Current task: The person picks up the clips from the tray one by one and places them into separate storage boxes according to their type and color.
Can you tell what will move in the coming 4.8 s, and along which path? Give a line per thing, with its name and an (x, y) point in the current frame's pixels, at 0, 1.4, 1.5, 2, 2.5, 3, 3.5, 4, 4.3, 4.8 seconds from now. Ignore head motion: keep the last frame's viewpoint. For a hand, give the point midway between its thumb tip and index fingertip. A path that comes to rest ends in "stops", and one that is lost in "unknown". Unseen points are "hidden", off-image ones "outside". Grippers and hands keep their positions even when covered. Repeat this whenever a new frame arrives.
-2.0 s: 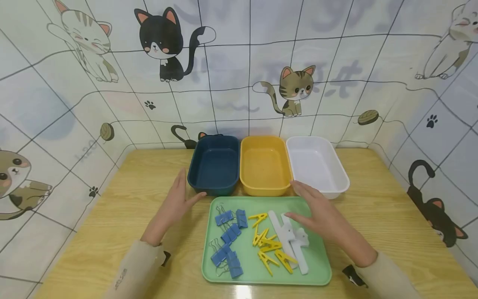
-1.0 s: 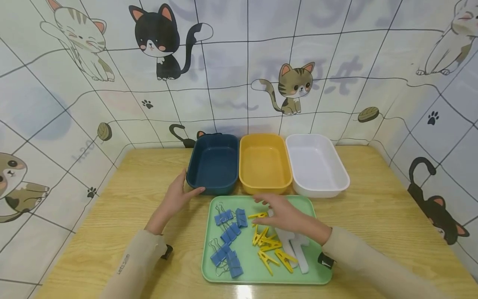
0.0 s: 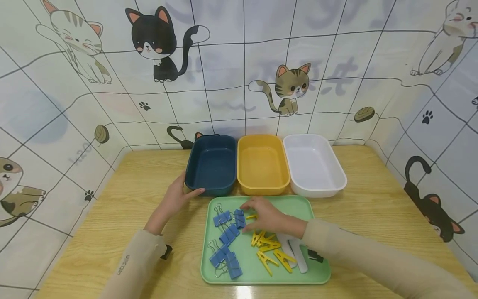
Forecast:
blue binder clip: (240, 218) (248, 213) (248, 212) (244, 204) (237, 195) (232, 185) (230, 175) (227, 170) (224, 166) (221, 163)
right hand: (244, 220) (250, 215) (250, 215) (247, 206) (240, 197) (236, 186) (233, 178) (230, 171) (227, 168) (225, 164)

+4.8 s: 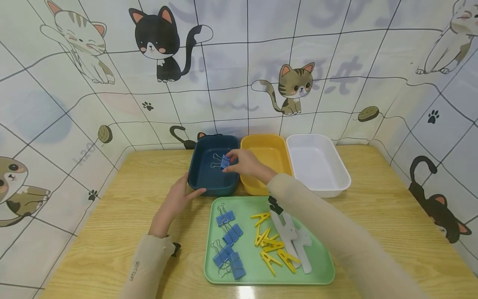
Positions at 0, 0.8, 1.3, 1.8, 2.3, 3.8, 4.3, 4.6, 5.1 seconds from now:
blue binder clip: (225, 163) (230, 180) stops
blue binder clip: (226, 218) (226, 218) (226, 218) (226, 218) (226, 218) (226, 218) (224, 218) (225, 213) (223, 204)
right hand: (228, 164) (227, 166) (231, 166) (235, 175) (234, 191) (232, 219) (232, 218) (231, 214) (230, 206)

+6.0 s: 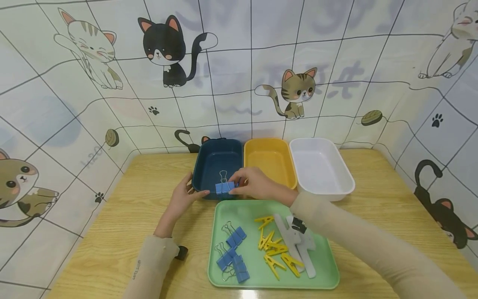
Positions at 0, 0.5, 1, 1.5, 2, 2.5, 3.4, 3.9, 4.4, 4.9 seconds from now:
blue binder clip: (225, 187) (226, 171) (224, 159) (220, 155) (217, 152) (217, 159) (227, 169) stops
right hand: (232, 189) (233, 173) (231, 161) (227, 156) (224, 153) (223, 153) (226, 157) (228, 172) (232, 189) (236, 207)

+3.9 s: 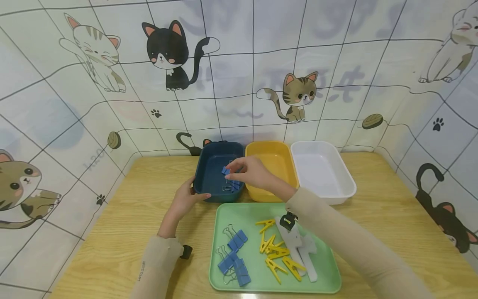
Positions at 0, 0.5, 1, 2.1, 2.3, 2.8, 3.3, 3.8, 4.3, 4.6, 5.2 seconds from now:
blue binder clip: (238, 241) (238, 241) (238, 241) (238, 241) (238, 241) (237, 241) (237, 241) (238, 241) (236, 237) (234, 232) (233, 222)
right hand: (229, 174) (233, 191) (237, 209) (243, 238) (243, 239) (242, 241) (242, 242) (243, 243) (241, 239) (240, 234) (238, 225)

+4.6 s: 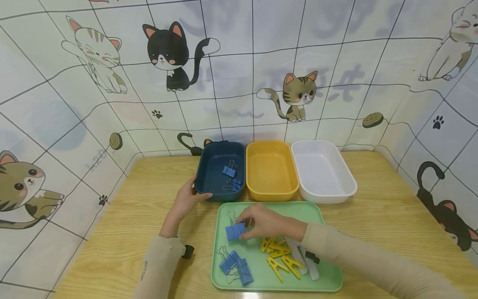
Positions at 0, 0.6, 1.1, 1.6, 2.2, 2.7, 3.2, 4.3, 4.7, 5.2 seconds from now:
blue binder clip: (235, 231) (234, 222) (232, 212) (231, 202) (231, 185) (228, 174) (225, 166) (222, 158) (220, 161) (220, 165)
right hand: (241, 234) (239, 224) (238, 213) (238, 203) (238, 186) (234, 175) (232, 166) (228, 158) (226, 162) (225, 166)

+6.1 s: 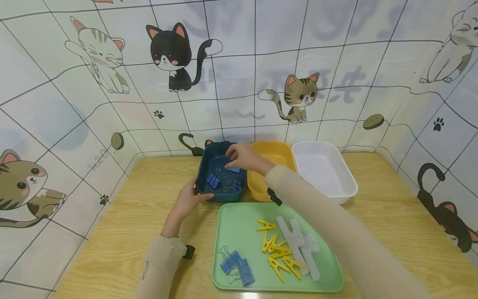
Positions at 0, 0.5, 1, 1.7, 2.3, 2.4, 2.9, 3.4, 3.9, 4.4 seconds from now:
right hand: (229, 162) (233, 170) (237, 179) (240, 203) (243, 236) (243, 242) (246, 265) (248, 271) (247, 272) (247, 267)

